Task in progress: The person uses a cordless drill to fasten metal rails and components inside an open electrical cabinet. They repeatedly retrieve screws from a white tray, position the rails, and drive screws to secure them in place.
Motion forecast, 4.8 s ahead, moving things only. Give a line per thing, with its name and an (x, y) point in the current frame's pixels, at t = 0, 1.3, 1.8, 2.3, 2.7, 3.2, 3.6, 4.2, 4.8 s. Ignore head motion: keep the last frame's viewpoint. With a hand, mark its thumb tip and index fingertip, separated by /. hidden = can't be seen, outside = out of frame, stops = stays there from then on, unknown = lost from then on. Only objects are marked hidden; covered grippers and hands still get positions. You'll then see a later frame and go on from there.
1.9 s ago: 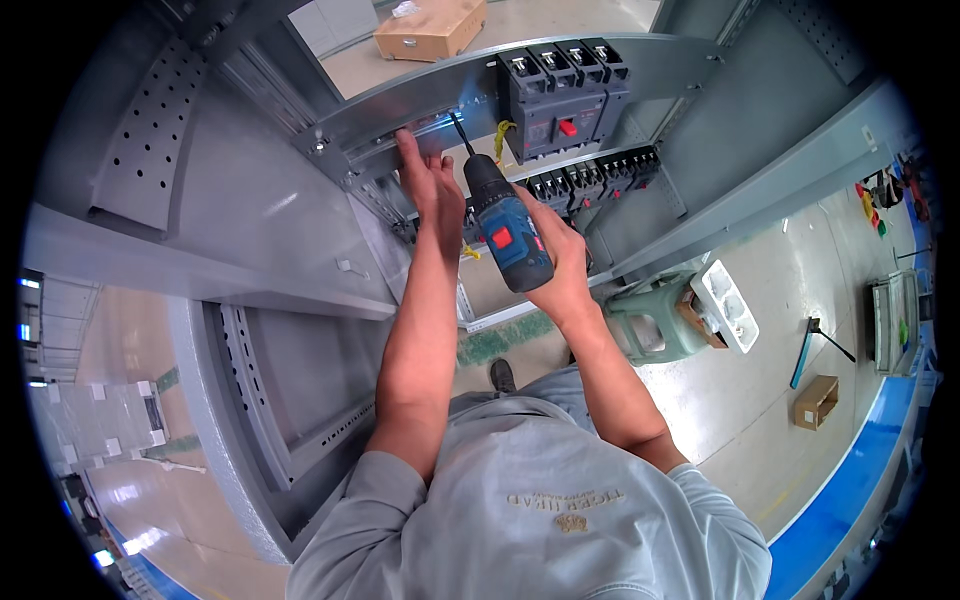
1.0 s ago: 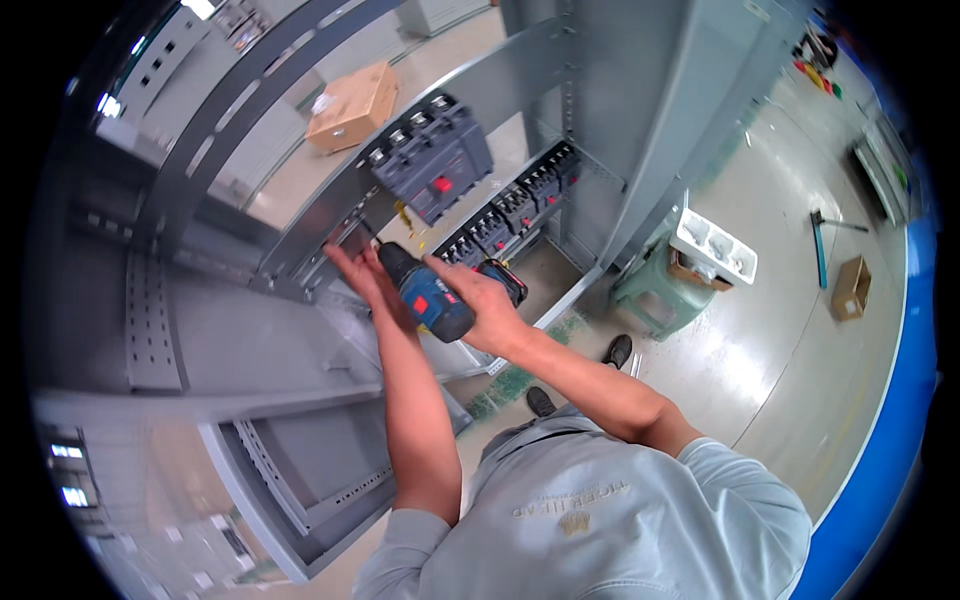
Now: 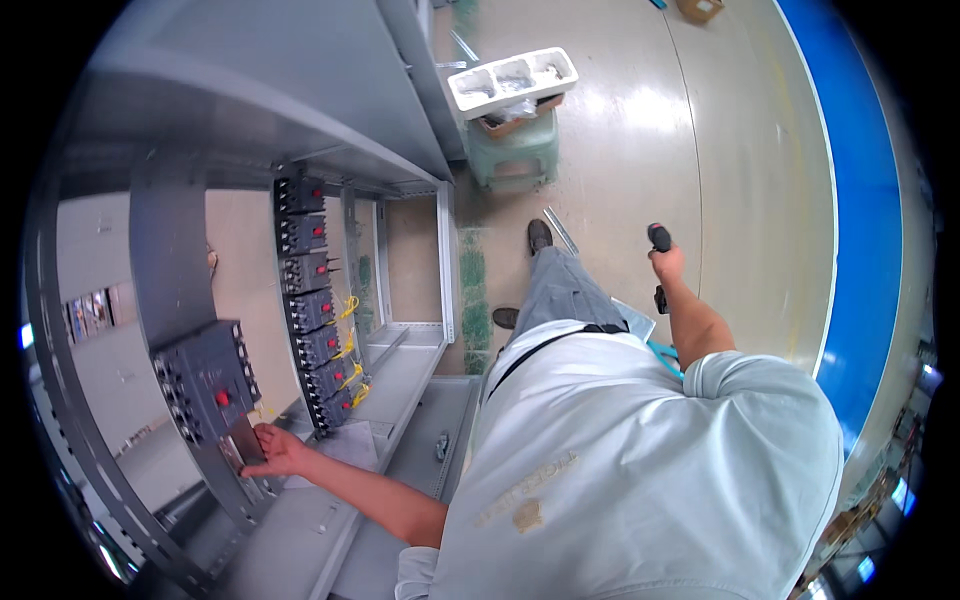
blue cordless drill: (660, 247) (607, 284) (608, 282) (623, 219) (628, 156) (648, 131) (652, 104) (646, 91) (644, 96)
long slotted metal rail: (559, 229) (559, 229) (556, 232) (506, 155) (518, 72) (516, 60) (510, 63) (513, 55) (516, 55)
left hand: (243, 475)/(238, 440) (551, 245)/(555, 235) (538, 242)/(539, 242) (511, 195)/(505, 200) (507, 105)/(500, 106) (506, 103)/(501, 103) (505, 107)/(500, 108) (517, 106)/(510, 111) (511, 112)/(502, 116)
right hand: (650, 254)/(655, 244) (593, 285)/(594, 284) (594, 285)/(591, 285) (606, 228)/(603, 225) (610, 165)/(608, 163) (635, 138)/(632, 137) (641, 110)/(638, 110) (634, 98)/(632, 98) (632, 104)/(630, 103)

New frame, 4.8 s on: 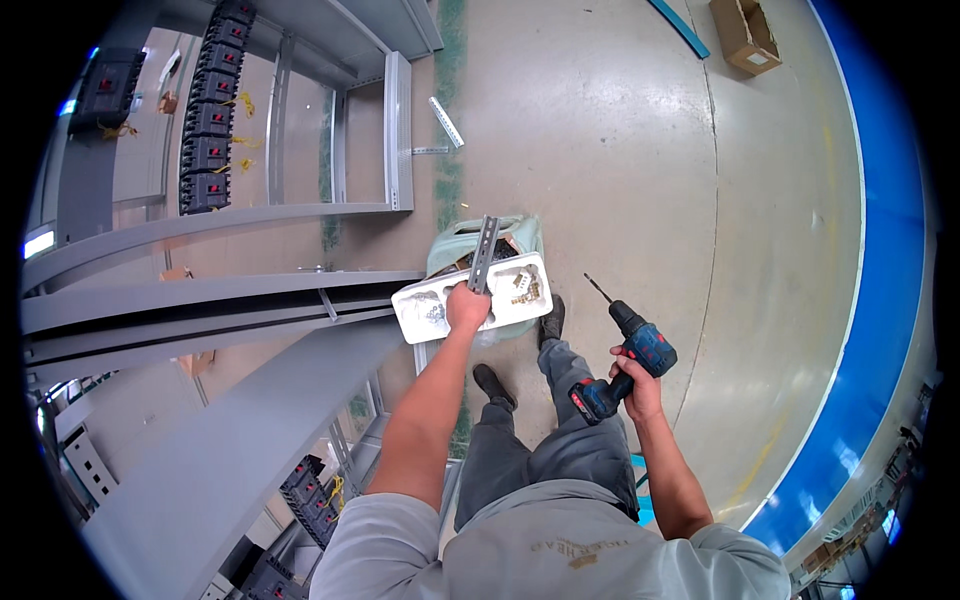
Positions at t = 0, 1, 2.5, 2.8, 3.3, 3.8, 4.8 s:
blue cordless drill: (643, 343) (639, 345) (595, 357) (576, 373) (577, 377) (586, 372) (630, 350)
long slotted metal rail: (482, 262) (499, 302) (499, 302) (499, 302) (499, 302) (499, 302) (503, 289)
small silver screw: hidden hidden hidden (471, 316) (471, 318) (472, 313) (533, 273)
left hand: (484, 297)/(476, 295) (472, 292)/(467, 297) (466, 298)/(471, 295) (456, 313)/(464, 305) (461, 320)/(468, 311) (464, 317)/(473, 307) (496, 297)/(490, 294)
right hand: (623, 360)/(622, 349) (619, 357)/(618, 348) (576, 381)/(573, 364) (555, 398)/(553, 376) (554, 400)/(553, 379) (562, 397)/(560, 377) (606, 372)/(602, 354)

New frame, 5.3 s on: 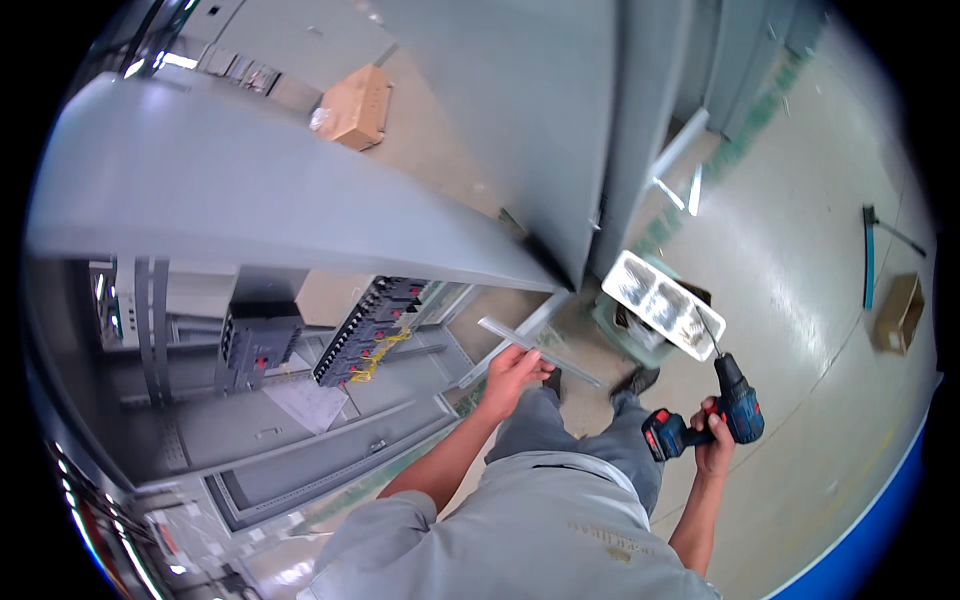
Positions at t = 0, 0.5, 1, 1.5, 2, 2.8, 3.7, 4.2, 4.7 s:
blue cordless drill: (738, 405) (570, 433) (467, 396) (427, 345) (379, 337) (344, 342) (344, 342) (336, 349) (327, 361)
long slotted metal rail: (538, 352) (336, 297) (286, 247) (289, 242) (288, 243) (284, 246) stops
small silver screw: (696, 307) (447, 340) (368, 319) (345, 267) (299, 275) (290, 269) stops
left hand: (535, 351)/(542, 352) (339, 298)/(348, 292) (294, 247)/(304, 240) (296, 240)/(311, 235) (295, 243)/(310, 234) (295, 245)/(310, 235) stops
right hand: (712, 417)/(714, 398) (540, 463)/(542, 425) (447, 424)/(449, 390) (408, 374)/(410, 342) (367, 363)/(367, 339) (343, 349)/(328, 318) (347, 352)/(330, 319) (342, 351)/(320, 321) (334, 359)/(313, 329)

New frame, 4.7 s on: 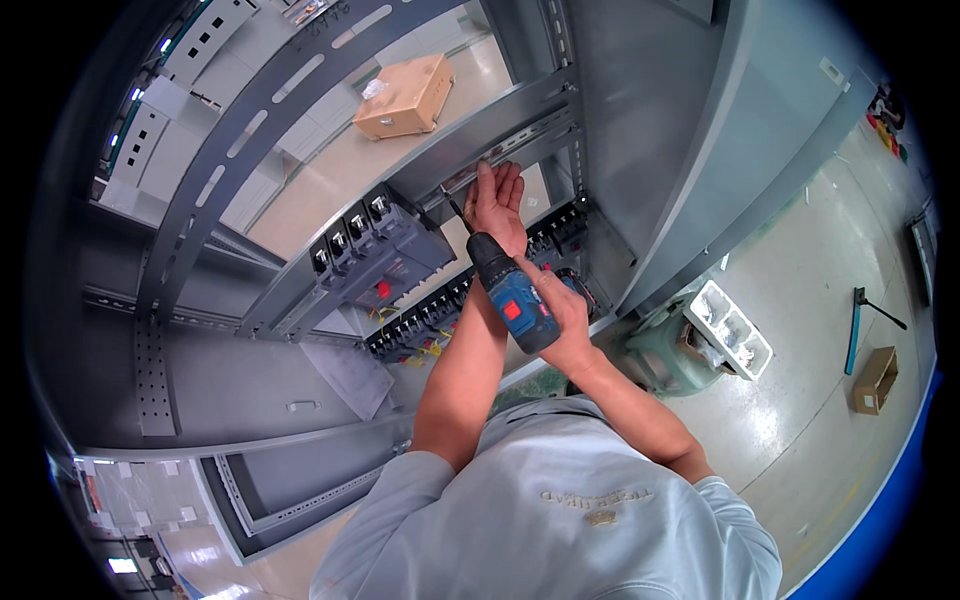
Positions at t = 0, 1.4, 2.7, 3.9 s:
blue cordless drill: (516, 301) (503, 302) (742, 462) (762, 452)
left hand: (478, 167)/(491, 166) (479, 168)/(493, 168) (719, 342)/(716, 337) (718, 337)/(717, 336)
right hand: (518, 303)/(521, 257) (507, 305)/(510, 257) (728, 462)/(733, 462) (749, 452)/(752, 452)

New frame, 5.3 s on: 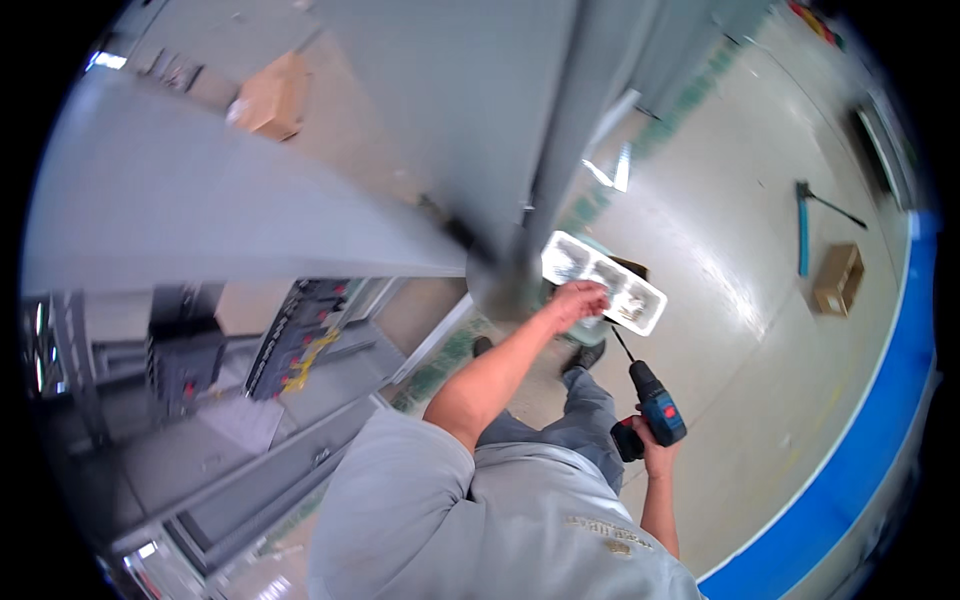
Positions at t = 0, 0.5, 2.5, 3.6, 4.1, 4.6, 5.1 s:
blue cordless drill: (657, 408) (535, 402) (319, 294) (311, 290) (309, 288) (303, 280) (351, 324)
left hand: (600, 290)/(604, 290) (412, 339)/(421, 338) (231, 212)/(242, 198) (253, 243)/(260, 242) (249, 249)/(254, 257) (259, 251)/(266, 249) (242, 282)/(250, 273)
right hand: (633, 420)/(641, 410) (513, 427)/(518, 411) (305, 316)/(307, 281) (301, 305)/(301, 277) (299, 303)/(298, 280) (299, 301)/(295, 263) (337, 354)/(339, 328)

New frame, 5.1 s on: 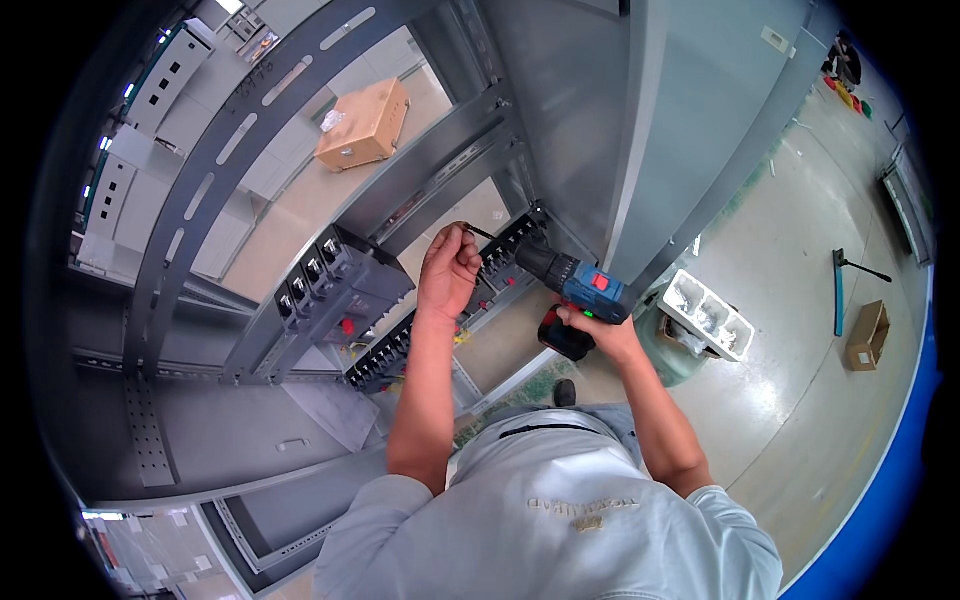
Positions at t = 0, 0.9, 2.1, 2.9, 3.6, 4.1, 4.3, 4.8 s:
blue cordless drill: (585, 286) (596, 302) (521, 288) (509, 284) (677, 411) (734, 498) (748, 485) (772, 448)
left hand: (452, 230)/(462, 225) (461, 234)/(472, 243) (433, 195)/(453, 192) (412, 218)/(431, 202) (415, 232)/(430, 224) (652, 368)/(641, 371) (673, 371)/(661, 376) (686, 364)/(674, 369)
right hand: (562, 315)/(564, 293) (575, 329)/(576, 307) (521, 287)/(519, 250) (507, 288)/(510, 244) (674, 424)/(686, 399) (724, 499)/(725, 498) (737, 490)/(739, 489) (763, 455)/(765, 454)

